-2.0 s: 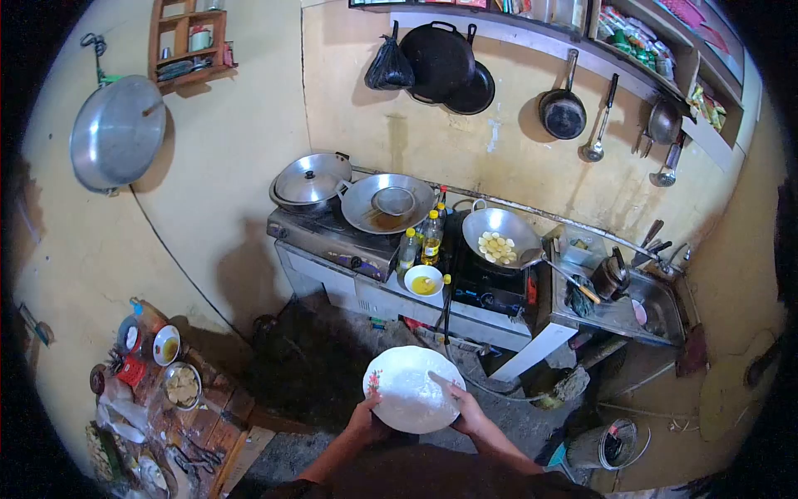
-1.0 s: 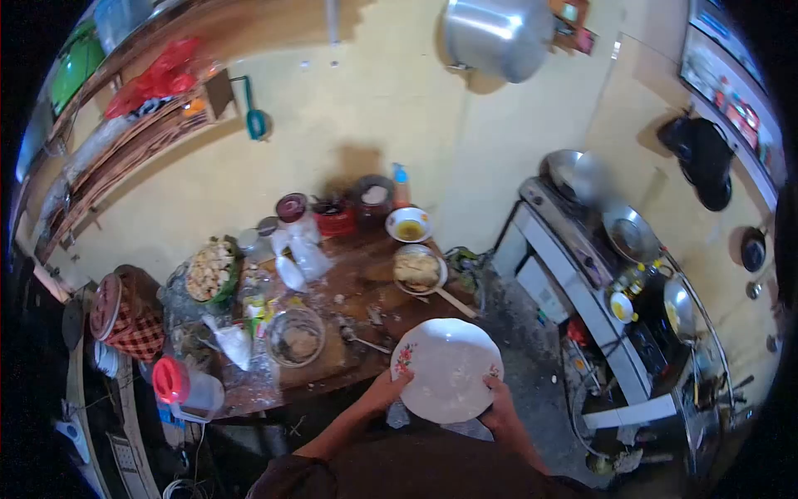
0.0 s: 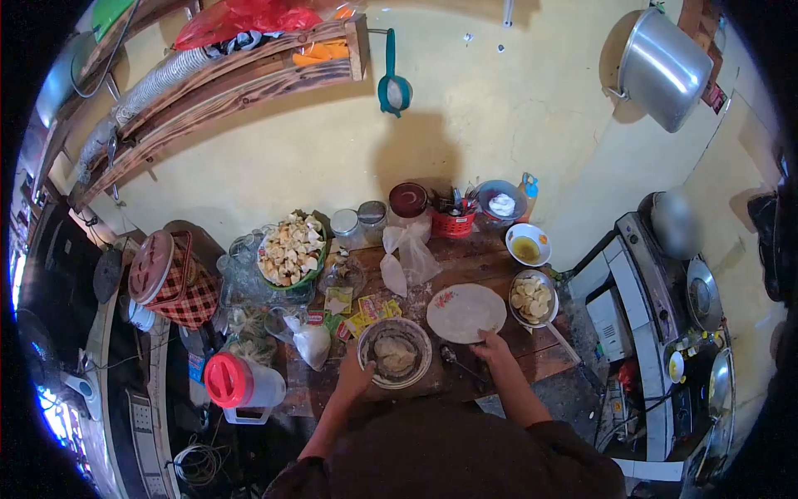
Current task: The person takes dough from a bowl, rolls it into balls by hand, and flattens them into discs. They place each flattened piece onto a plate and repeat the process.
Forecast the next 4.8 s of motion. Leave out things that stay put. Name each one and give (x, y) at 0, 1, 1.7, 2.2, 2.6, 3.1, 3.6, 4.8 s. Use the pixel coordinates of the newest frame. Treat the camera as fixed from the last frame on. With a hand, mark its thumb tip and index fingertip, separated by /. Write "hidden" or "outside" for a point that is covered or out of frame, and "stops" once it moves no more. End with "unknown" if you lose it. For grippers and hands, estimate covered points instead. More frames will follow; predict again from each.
large dough lump: (394, 356) (397, 357) (407, 368) stops
small dough disc: hidden hidden (416, 356) (410, 340) (405, 326) hidden hidden hidden
left hand: (372, 362)/(352, 337) (392, 386)/(385, 375) (402, 365)/(405, 357) (400, 324)/(413, 319) (376, 314)/(406, 310) (366, 309)/(411, 289) (378, 346)/(404, 298) (352, 352)/(421, 356)
right hand: (477, 329)/(480, 324) (416, 360)/(417, 358) (421, 359)/(422, 356) (420, 345)/(414, 327) (409, 353)/(411, 330) (395, 346)/(414, 296) (405, 347)/(429, 292) (363, 443)/(375, 344)

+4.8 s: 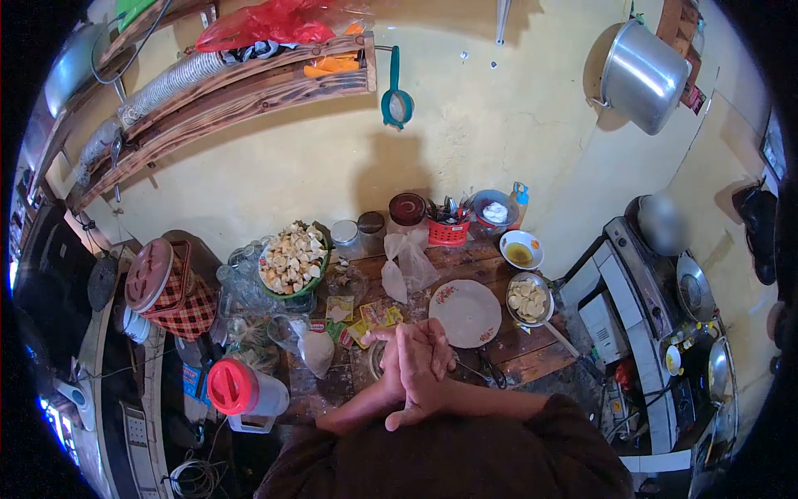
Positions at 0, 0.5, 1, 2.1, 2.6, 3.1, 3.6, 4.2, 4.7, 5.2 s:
small dough disc: hidden hidden (436, 355) (443, 342) (427, 331) (428, 339) (429, 335) (410, 341) (439, 333) (431, 336)
left hand: (372, 339)/(437, 341) (383, 334)/(427, 352) (395, 322)/(416, 301) (443, 347)/(442, 334) (422, 336)/(420, 319) (425, 338)/(426, 335) (430, 344)/(427, 332) (379, 311)/(426, 306) (427, 335)/(431, 316) (427, 336)/(426, 333)
right hand: (386, 432)/(396, 329) (386, 421)/(397, 325) (510, 333)/(452, 277) (493, 298)/(452, 295) (432, 339)/(429, 331) (435, 335)/(430, 331) (438, 339)/(435, 330) (427, 346)/(431, 314) (442, 335)/(439, 327) (437, 339)/(434, 330)

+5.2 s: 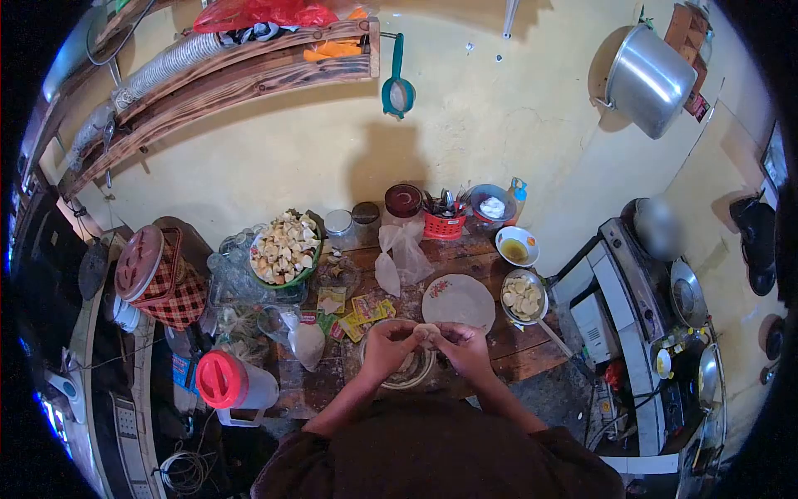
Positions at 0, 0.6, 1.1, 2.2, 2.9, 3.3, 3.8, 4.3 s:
small dough disc: (426, 333) (427, 335) (421, 324) (408, 327) (409, 332) (415, 332) (436, 333) (445, 298)
left hand: (422, 333)/(421, 329) (422, 341)/(419, 332) (410, 324)/(424, 320) (413, 331)/(418, 322) (407, 325)/(418, 324) (415, 339)/(415, 322) (419, 347)/(409, 323) (403, 340)/(392, 322)
right hand: (432, 336)/(429, 327) (432, 340)/(431, 329) (429, 339)/(430, 327) (442, 335)/(441, 328) (443, 338)/(441, 331) (433, 339)/(431, 325) (439, 332)/(438, 330) (453, 300)/(454, 291)

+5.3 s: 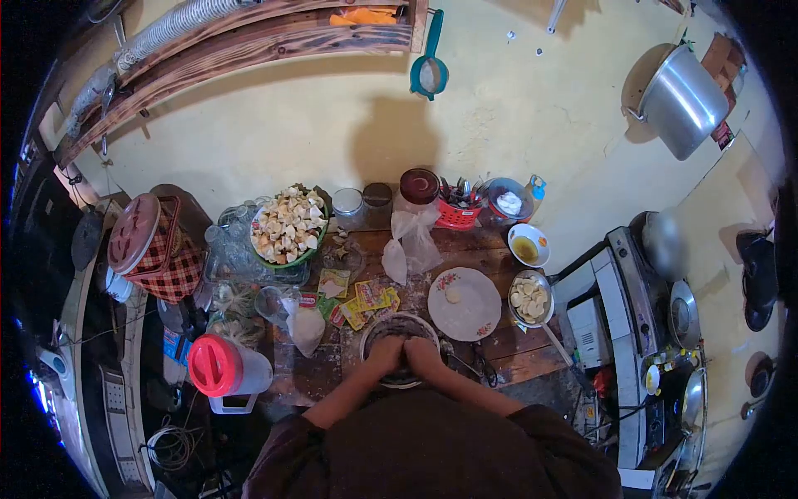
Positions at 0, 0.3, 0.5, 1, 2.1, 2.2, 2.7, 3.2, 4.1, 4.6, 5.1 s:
small dough disc: hidden (409, 349) (415, 347) (437, 338) hidden hidden hidden hidden (404, 360) (402, 359) (412, 359)
left hand: (400, 356)/(403, 344) (403, 355)/(404, 350) (405, 355)/(406, 349) (411, 358)/(418, 341) (392, 336)/(423, 312) (385, 353)/(401, 311) (389, 331)/(421, 301) (364, 384)/(389, 310) (363, 309)/(428, 304) (344, 319)/(397, 299) (416, 347)/(405, 310)
right hand: (407, 352)/(409, 352) (410, 352)/(416, 352) (416, 350)/(416, 347) (439, 342)/(441, 332) (391, 375)/(406, 318) (399, 363)/(417, 312) (395, 359)/(418, 298) (379, 388)/(400, 309) (413, 353)/(407, 319) (409, 367)/(411, 331) (401, 373)/(396, 320)

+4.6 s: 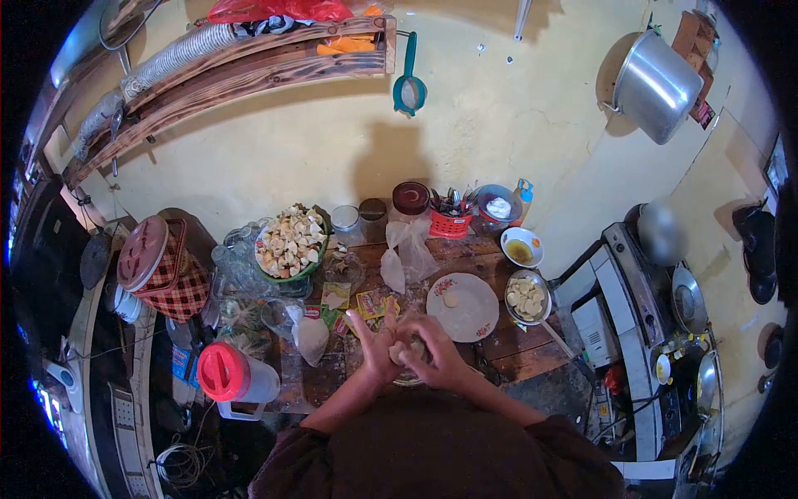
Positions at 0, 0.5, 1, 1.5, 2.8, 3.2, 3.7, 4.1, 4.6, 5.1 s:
small dough disc: (399, 352) (408, 352) (418, 352) (411, 353) (430, 334) (432, 339) (436, 340) (435, 338) (436, 345) (450, 339)
left hand: (343, 317)/(393, 300) (411, 340)/(401, 309) (368, 315)/(418, 306) (363, 310)/(423, 301) (431, 339)/(428, 332) (427, 335)/(428, 335) (430, 341)/(431, 338) (427, 336)/(430, 336) (432, 345)/(433, 341) (432, 359)/(423, 341)
right hand: (404, 357)/(404, 323) (396, 359)/(389, 312) (436, 325)/(418, 296) (456, 324)/(424, 287) (438, 336)/(434, 327) (440, 337)/(435, 332) (439, 344)/(437, 334) (440, 341)/(438, 329) (443, 346)/(440, 342) (455, 334)/(456, 330)

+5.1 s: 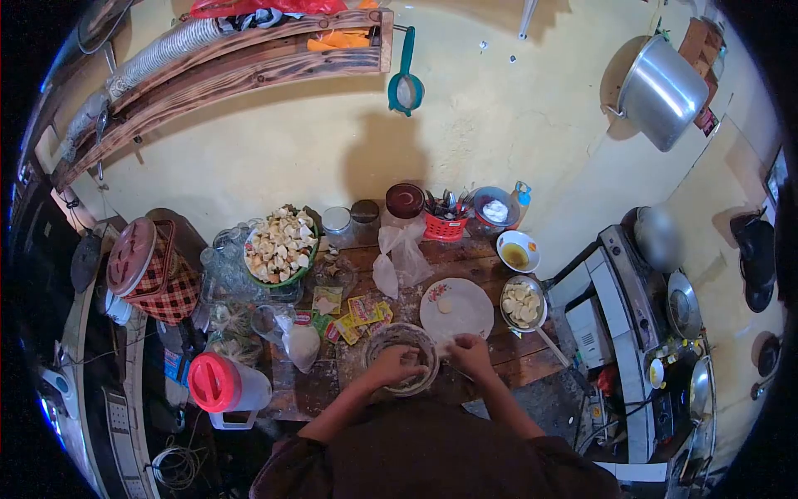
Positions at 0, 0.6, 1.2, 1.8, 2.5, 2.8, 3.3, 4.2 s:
small dough disc: (444, 349) (463, 304) stops
small dough piece: hidden hidden hidden hidden (422, 360) (425, 335) (406, 337) hidden
left hand: (426, 371)/(417, 351) (409, 372)/(401, 350) (399, 359)/(397, 355) (395, 357)/(396, 354) (389, 363)/(386, 355) (402, 345)/(399, 334) (391, 331)/(406, 326) (369, 351)/(391, 319)
right hand: (449, 344)/(450, 340) (470, 303)/(468, 295) (408, 352)/(405, 346) (408, 363)/(411, 362) (424, 361)/(423, 352) (432, 349)/(428, 333) (408, 372)/(400, 352) (377, 397)/(387, 331)

